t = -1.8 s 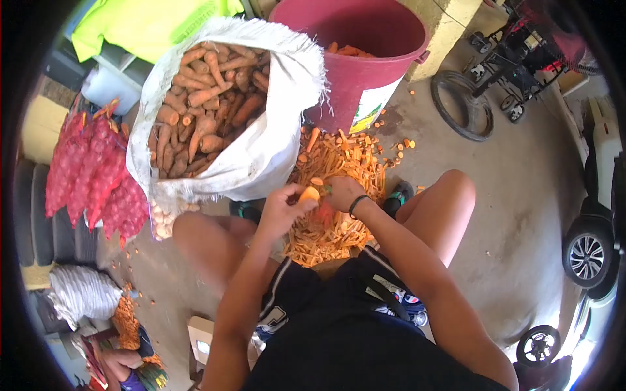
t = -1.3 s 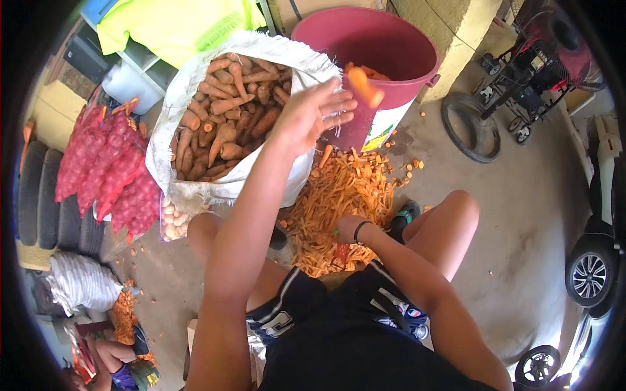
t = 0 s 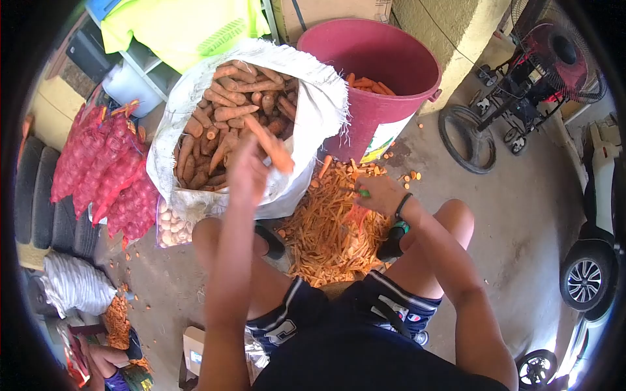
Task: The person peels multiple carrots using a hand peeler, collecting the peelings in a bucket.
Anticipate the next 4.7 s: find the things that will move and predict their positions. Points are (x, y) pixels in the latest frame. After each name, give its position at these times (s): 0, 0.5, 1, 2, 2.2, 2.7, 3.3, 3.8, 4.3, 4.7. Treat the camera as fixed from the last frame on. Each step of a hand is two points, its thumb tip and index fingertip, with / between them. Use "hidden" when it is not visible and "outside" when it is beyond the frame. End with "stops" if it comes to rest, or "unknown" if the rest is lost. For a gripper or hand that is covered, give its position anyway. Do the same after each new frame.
slender carrot: (269, 144) (328, 212) (322, 215) (320, 222) (317, 219) (317, 218) (320, 227) stops
green-handled knife: (361, 193) (348, 206) (346, 212) (354, 199) (374, 180) (350, 211) (357, 200) (366, 189) (379, 179) (378, 178)
orange Y-shaped peeler: (356, 215) (335, 224) (340, 232) (333, 215) (345, 191) (327, 230) (334, 215) (341, 200) (353, 186) (350, 184)
left hand: (251, 134)/(267, 134) (329, 211)/(328, 207) (320, 203)/(326, 201) (318, 207)/(328, 202) (312, 205)/(325, 201) (315, 203)/(326, 202) (319, 211)/(327, 209) stops
right hand: (357, 201)/(361, 188) (341, 210)/(344, 202) (342, 221)/(348, 208) (338, 209)/(346, 190) (353, 188)/(365, 173) (338, 214)/(345, 195) (342, 209)/(350, 192) (349, 196)/(359, 181) (359, 188)/(370, 175) (359, 185)/(369, 172)

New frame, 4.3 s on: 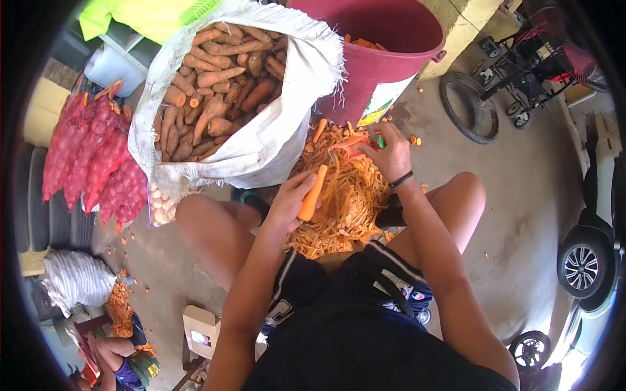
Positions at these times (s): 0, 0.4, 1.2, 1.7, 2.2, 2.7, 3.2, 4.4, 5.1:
slender carrot: (312, 195) (313, 196) (313, 196) (316, 194) (313, 184) (315, 185) (345, 67) hidden hidden
thick tapered carrot: (218, 76) (218, 76) (218, 76) (218, 76) (218, 76) (218, 76) (218, 76) (209, 56) (288, 196)
green-handled knife: (379, 141) (378, 139) (372, 145) (379, 136) (339, 179) (332, 181) hidden (346, 186) (352, 171)
orange Y-shaped peeler: (350, 148) (347, 146) (342, 156) (353, 146) (328, 198) (328, 204) (341, 211) (343, 209) (342, 196)
left hand: (313, 175)/(323, 174) (314, 179)/(322, 178) (315, 175)/(324, 172) (313, 175)/(325, 172) (320, 183)/(321, 179) (322, 192)/(319, 183) (317, 56)/(330, 63) (209, 65)/(210, 58) (279, 172)/(303, 167)
right hand: (356, 151)/(369, 136) (357, 147)/(368, 133) (353, 154)/(364, 137) (361, 146)/(374, 131) (336, 184)/(337, 176) (332, 185)/(333, 177) (342, 195)/(348, 192) (340, 193)/(346, 184) (344, 174)/(349, 166)

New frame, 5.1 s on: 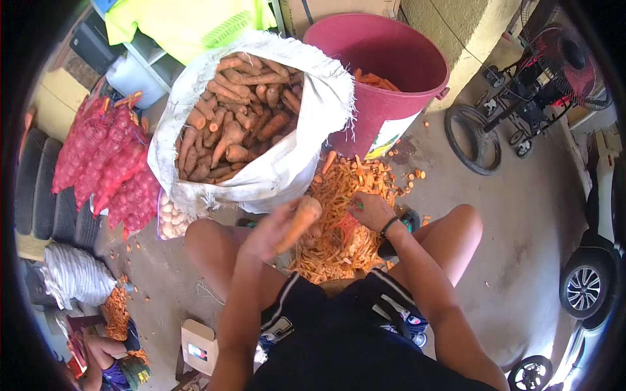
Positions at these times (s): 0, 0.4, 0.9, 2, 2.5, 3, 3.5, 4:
thick tapered carrot: (299, 223) (312, 218) (323, 222) (320, 221) (319, 226) (317, 222) (315, 224) (314, 233)
green-handled knife: (357, 203) (351, 205) (335, 219) (359, 203) (345, 216) (352, 214) (351, 218) (358, 200)
orange Y-shaped peeler: (347, 226) (341, 226) (338, 238) (346, 221) (339, 237) (329, 231) (328, 234) (335, 215)
left hand: (293, 202)/(313, 198) (321, 230)/(320, 215) (332, 234)/(328, 224) (325, 218)/(325, 210) (320, 224)/(323, 214) (313, 205)/(322, 195) (313, 205)/(321, 198) (311, 215)/(323, 210)
right hand: (350, 205)/(355, 198) (345, 209)/(351, 204) (339, 220)/(341, 213) (352, 206)/(356, 202) (339, 223)/(342, 212) (335, 228)/(337, 207) (336, 221)/(341, 200) (340, 208)/(347, 191)

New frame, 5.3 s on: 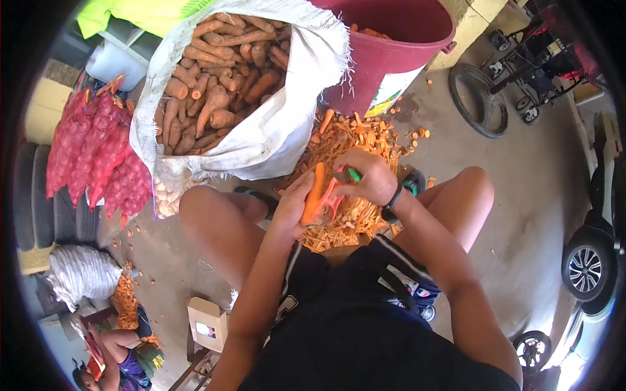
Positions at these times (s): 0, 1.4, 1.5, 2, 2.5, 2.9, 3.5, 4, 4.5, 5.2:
thick tapered carrot: (314, 195) (316, 204) (320, 209) (316, 207) (315, 204) (317, 205) (318, 207) (325, 200) (324, 186) (321, 185)
green-handled knife: (353, 174) (361, 171) (380, 140) (384, 135) (376, 151) (373, 155) (343, 184) (351, 175) (357, 166) (340, 185)
orange Y-shaped peeler: (331, 198) (335, 191) (349, 154) (352, 148) (343, 169) (343, 172) (337, 203) (345, 198) (347, 194) (336, 202)
left hand: (311, 175)/(325, 169) (313, 181)/(323, 172) (318, 184)/(326, 174) (314, 182)/(324, 174) (312, 180)/(326, 171) (314, 181)/(327, 177) (328, 190)/(328, 191) (334, 192)/(330, 190) (332, 197)/(337, 182) (331, 188)/(328, 184)
right hand: (336, 189)/(339, 166) (337, 188)/(345, 162) (355, 156)/(367, 134) (361, 143)/(376, 125) (348, 167)/(360, 145) (348, 171)/(360, 149) (343, 191)/(346, 178) (348, 181)/(352, 171) (353, 174)/(355, 165) (342, 189)/(344, 175)

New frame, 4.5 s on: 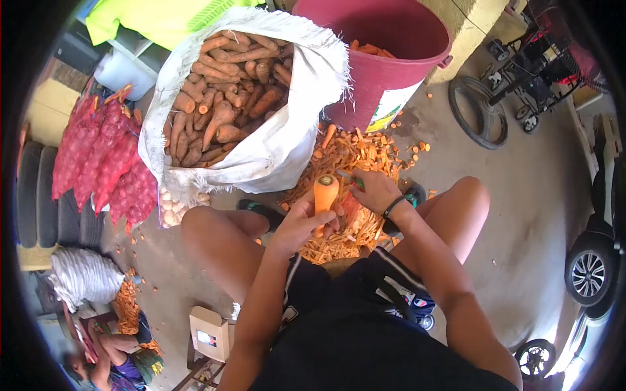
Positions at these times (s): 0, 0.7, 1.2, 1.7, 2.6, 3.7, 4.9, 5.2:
thick tapered carrot: (324, 199) (321, 199) (324, 212) (319, 200) hidden hidden hidden hidden
long carrot: (250, 56) (250, 56) (250, 56) (250, 56) (250, 56) (266, 105) (306, 195) (315, 197)
green-handled knife: (356, 181) (340, 199) (342, 200) (344, 202) (343, 197) (349, 194) (361, 183) (345, 195)
orange Y-shaped peeler: (346, 207) (336, 215) (355, 230) (337, 221) (344, 220) (346, 217) (340, 208) (321, 216)
left hand: (331, 210)/(336, 196) (331, 202)/(328, 198) (335, 224)/(328, 209) (330, 210)/(317, 200) (258, 70)/(253, 72) (199, 106)/(260, 94) (301, 181)/(314, 182) (310, 185)/(319, 174)
right hand: (353, 188)/(355, 179) (342, 203)/(343, 189) (355, 211)/(363, 207) (343, 203)/(348, 195) (342, 204)/(348, 199) (347, 203)/(350, 194) (346, 197)/(349, 180) (328, 211)/(331, 188)

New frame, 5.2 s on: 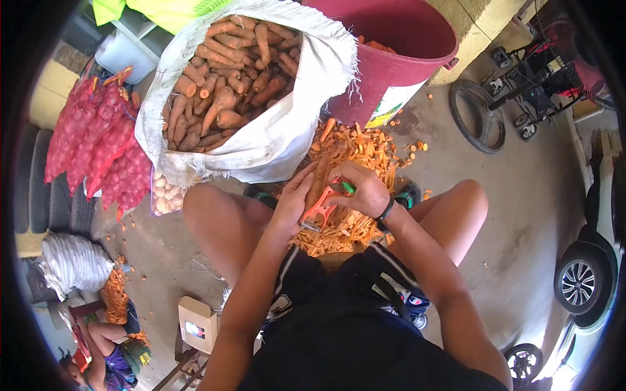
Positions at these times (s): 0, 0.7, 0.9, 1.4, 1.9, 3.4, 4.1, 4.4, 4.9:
green-handled knife: (347, 187) (397, 142) (353, 187) (352, 187) (353, 184) (380, 151) (366, 178) (393, 142) (390, 146)
orange Y-shaped peeler: (321, 207) (363, 146) (325, 204) (326, 203) (326, 203) (347, 160) (336, 196) (359, 147) (354, 153)
right hand: (328, 203)/(333, 179) (371, 148)/(386, 133) (335, 195)/(340, 173) (335, 194)/(340, 172) (333, 197)/(338, 175) (356, 160)/(367, 140) (343, 193)/(349, 170) (371, 145)/(385, 129) (363, 153)/(378, 137)

